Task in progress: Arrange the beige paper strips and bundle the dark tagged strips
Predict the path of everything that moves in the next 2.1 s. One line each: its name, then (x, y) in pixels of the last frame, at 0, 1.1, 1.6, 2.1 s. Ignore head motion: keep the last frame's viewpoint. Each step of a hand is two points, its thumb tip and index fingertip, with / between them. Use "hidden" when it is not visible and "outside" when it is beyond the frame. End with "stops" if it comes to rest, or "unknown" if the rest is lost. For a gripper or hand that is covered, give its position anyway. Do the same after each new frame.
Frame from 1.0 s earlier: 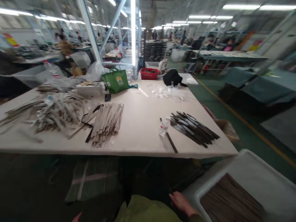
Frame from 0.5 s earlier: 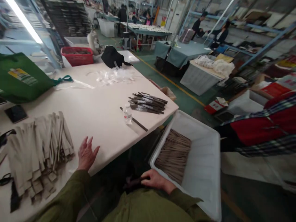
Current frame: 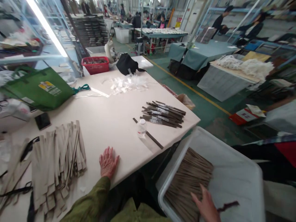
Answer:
small clear plastic bottle: (142, 128) (140, 86) (136, 100) (136, 100)
right hand: (191, 191)/(195, 184) (132, 93)/(141, 88) unknown

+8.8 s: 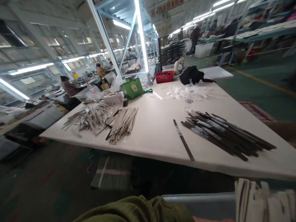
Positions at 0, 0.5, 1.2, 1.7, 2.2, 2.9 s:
large bunch of beige strips: hidden (194, 152) (142, 127) (144, 125) (149, 124) (149, 124)
small bunch of beige strips: hidden hidden hidden (211, 204) (211, 204) outside
single dark tagged strip: (183, 140) (183, 140) (183, 140) (183, 140) (205, 139) (203, 140)

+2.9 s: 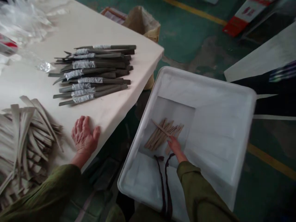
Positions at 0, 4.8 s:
small bunch of beige strips: (164, 136) outside
left hand: (98, 127)/(88, 118) outside
right hand: (168, 140)/(168, 135) (44, 127)/(49, 110)

